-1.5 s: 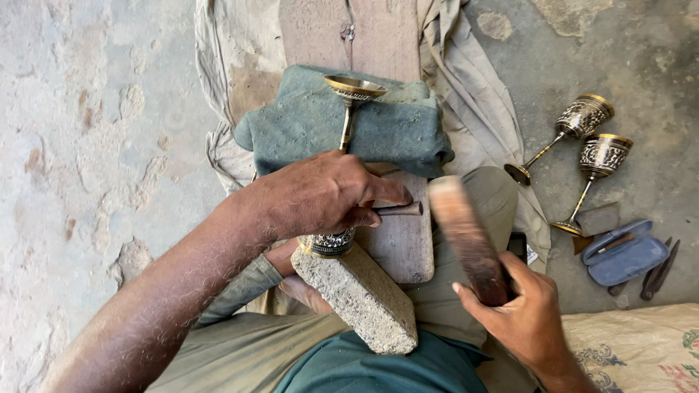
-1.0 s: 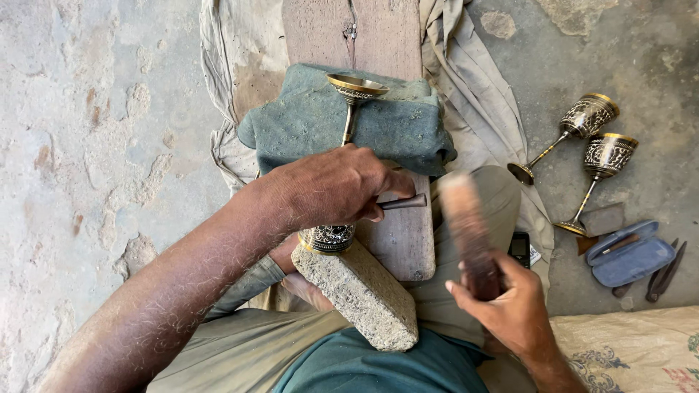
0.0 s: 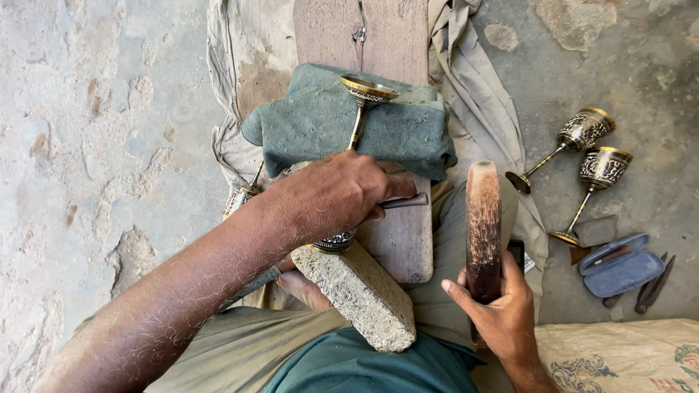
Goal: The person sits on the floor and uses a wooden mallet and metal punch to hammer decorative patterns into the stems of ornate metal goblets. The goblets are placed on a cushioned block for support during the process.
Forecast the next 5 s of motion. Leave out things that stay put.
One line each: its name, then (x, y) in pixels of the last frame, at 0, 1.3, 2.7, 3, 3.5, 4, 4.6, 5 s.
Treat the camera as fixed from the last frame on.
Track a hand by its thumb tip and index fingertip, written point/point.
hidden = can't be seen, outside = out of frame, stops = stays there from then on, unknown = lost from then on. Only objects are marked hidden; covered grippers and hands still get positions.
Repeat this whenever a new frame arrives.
wooden mallet stick: (484, 240) hidden (472, 253) (552, 247) (469, 165) (686, 157) (604, 166) (649, 135)
metal punch: (400, 202) (255, 217) (347, 183) (353, 177) (355, 188) (370, 167) (390, 184) (377, 181)
ornate metal goblet: (353, 147) (353, 147) (358, 151) (359, 149) (365, 153) (371, 138) stops
left hand: (384, 215)/(418, 187) (260, 221)/(273, 214) (352, 214)/(335, 191) (357, 207)/(352, 165) (360, 208)/(348, 185) (368, 203)/(372, 161) (385, 209)/(407, 166) (370, 208)/(388, 165)
right hand: (450, 282)/(471, 260) (410, 318)/(417, 279) (467, 253)/(479, 218) (533, 238)/(536, 237) (517, 252)/(526, 152) (528, 260)/(571, 213) (530, 234)/(537, 197) (545, 218)/(565, 185)

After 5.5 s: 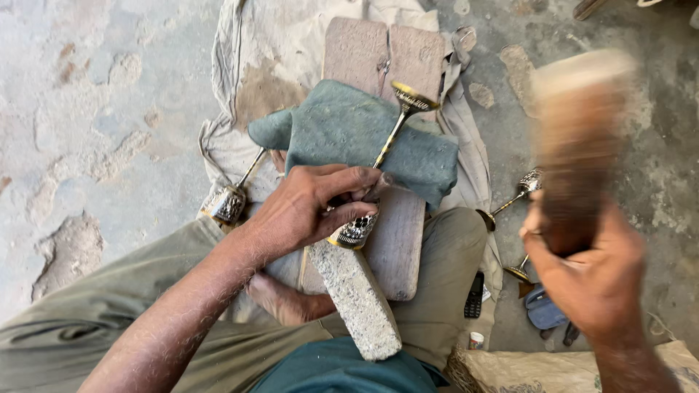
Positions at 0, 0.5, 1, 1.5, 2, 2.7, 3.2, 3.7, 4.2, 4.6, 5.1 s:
wooden mallet stick: (577, 158) (550, 115) (505, 112) (631, 188) (604, 241) (576, 220) (491, 244) (446, 241) (484, 252) (482, 260) (488, 269)
metal punch: (376, 186) (368, 181) (350, 180) (362, 185) (378, 209) (380, 203) (387, 208) (385, 204) (399, 214) (405, 222) (407, 225)
left hand: (377, 215)/(384, 174) (368, 209)/(364, 176) (356, 209)/(347, 171) (360, 215)/(367, 183) (365, 224)/(391, 197) (374, 224)/(379, 198) (369, 232)/(387, 199) (378, 225)/(394, 192) (386, 232)/(403, 202) (387, 236)/(409, 210) (386, 239)/(412, 218)
right hand: (530, 233)/(541, 198) (526, 215)/(527, 176) (524, 211)/(529, 160) (516, 212)/(532, 190) (510, 260)/(527, 254) (501, 295)/(518, 261) (456, 299)/(479, 273) (450, 285)/(469, 259) (458, 288)/(483, 273) (461, 292)/(483, 280) (453, 304)/(472, 289)

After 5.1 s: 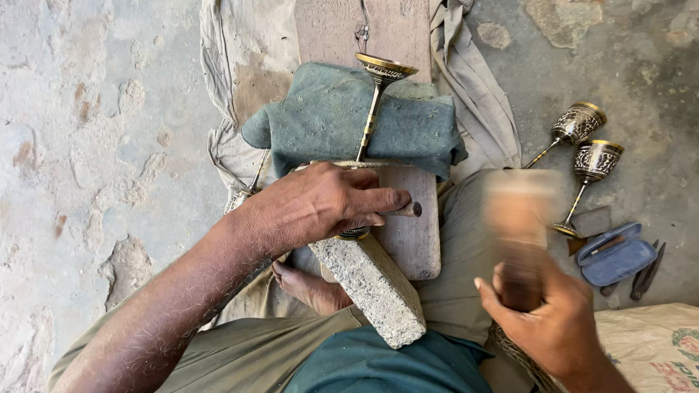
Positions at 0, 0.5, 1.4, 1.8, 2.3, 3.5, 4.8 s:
wooden mallet stick: (520, 240) (472, 252) (525, 265) (543, 251) (466, 203) (412, 167) (463, 199)
metal punch: (404, 210) (407, 218) (403, 226) (395, 195) (387, 179) (381, 181) (384, 187)
left hand: (382, 229)/(409, 200) (378, 227)/(410, 205) (378, 227)/(402, 213) (384, 218)/(404, 182) (373, 205)/(394, 170) (375, 205)/(388, 167) (374, 210)/(390, 177)
right hand: (482, 284)/(503, 265) (472, 299)/(494, 279) (488, 292)/(511, 275) (480, 281)/(491, 263) (490, 245)/(501, 212) (463, 216)/(468, 188) (502, 246)/(506, 205)

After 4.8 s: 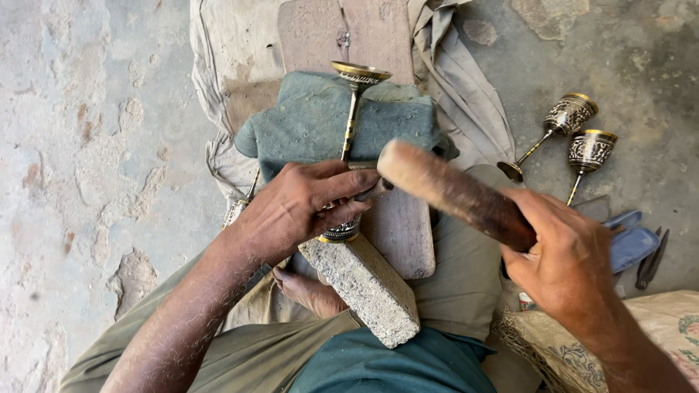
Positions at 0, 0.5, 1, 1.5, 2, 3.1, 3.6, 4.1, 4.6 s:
wooden mallet stick: (459, 196) (529, 184) (483, 192) (466, 214) (531, 209) (574, 175) (443, 205) (407, 197) (438, 207)
metal punch: (375, 189) (374, 185) (383, 192) (373, 205) (378, 202) (305, 197) (311, 200) (316, 203) hidden
ornate metal goblet: (345, 155) (348, 157) (345, 155) (346, 159) (337, 159) (338, 161) (338, 153) (339, 141) (338, 150)
left hand: (366, 212)/(380, 179) (367, 213)/(377, 180) (367, 215)/(380, 185) (364, 225)/(374, 198) (366, 222)/(385, 197) (338, 213)/(313, 193) (334, 207)/(313, 189) (334, 209)/(319, 192) (337, 210)/(325, 187)
right hand: (501, 241)/(501, 200) (500, 229)/(517, 208) (501, 243)/(505, 212) (496, 255)/(508, 217) (483, 251)/(501, 235) (516, 246)/(543, 198) (538, 233)/(527, 188) (504, 217)/(499, 189) (518, 231)/(498, 188)

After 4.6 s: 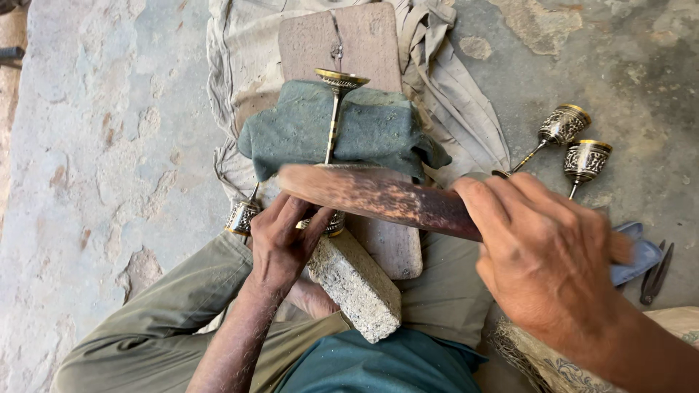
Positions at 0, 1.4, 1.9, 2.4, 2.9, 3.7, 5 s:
wooden mallet stick: (415, 205) (435, 175) (412, 179) (392, 196) (389, 199) (375, 175) (410, 176)
metal punch: hidden (333, 197) (289, 189) hidden hidden (305, 202) hidden
ornate metal goblet: (329, 154) (328, 159) (330, 209) (334, 157) (333, 159) (338, 130) (333, 220)
left hand: (327, 210)/(315, 187) (335, 217)/(333, 193) (322, 205)/(302, 200) (320, 217)/(301, 206) (321, 217)/(304, 198) (325, 213)/(312, 198) (323, 211)/(311, 196)
right hand: (492, 230)/(469, 186) (492, 229)/(502, 182) (501, 219)/(495, 180) (502, 208)/(478, 169) (491, 192)/(475, 176) (478, 211)/(478, 165) (504, 214)/(505, 177)

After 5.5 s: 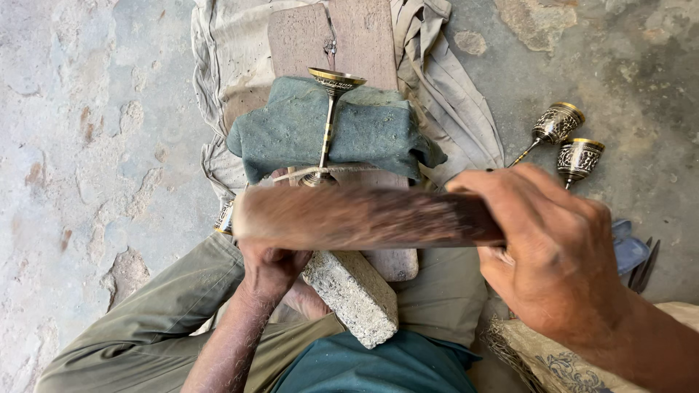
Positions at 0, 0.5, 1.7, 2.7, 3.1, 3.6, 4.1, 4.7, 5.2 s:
wooden mallet stick: (377, 218) (406, 183) (424, 173) (411, 134) (413, 153) (597, 101) (496, 167) (435, 226) (453, 229)
metal punch: hidden (277, 213) hidden (319, 179) (313, 178) (321, 187) (336, 198) (341, 200) (346, 213)
ornate metal goblet: (323, 157) (318, 222) (332, 139) (325, 158) (323, 167) (330, 156) (333, 166) stops
left hand: (318, 229)/(308, 217) (314, 207)/(298, 196) (333, 198)/(315, 184) (330, 199)/(320, 181) (333, 198)/(315, 190) (333, 204)/(318, 199) (347, 216)/(340, 197) (347, 218)/(337, 198) (345, 230)/(343, 207)
right hand: (471, 223)/(460, 179) (498, 228)/(502, 183) (499, 196)/(489, 151) (494, 193)/(497, 147) (497, 192)/(493, 147) (488, 181)/(492, 156) (468, 212)/(478, 164) (481, 274)/(483, 214) (479, 261)/(500, 213)

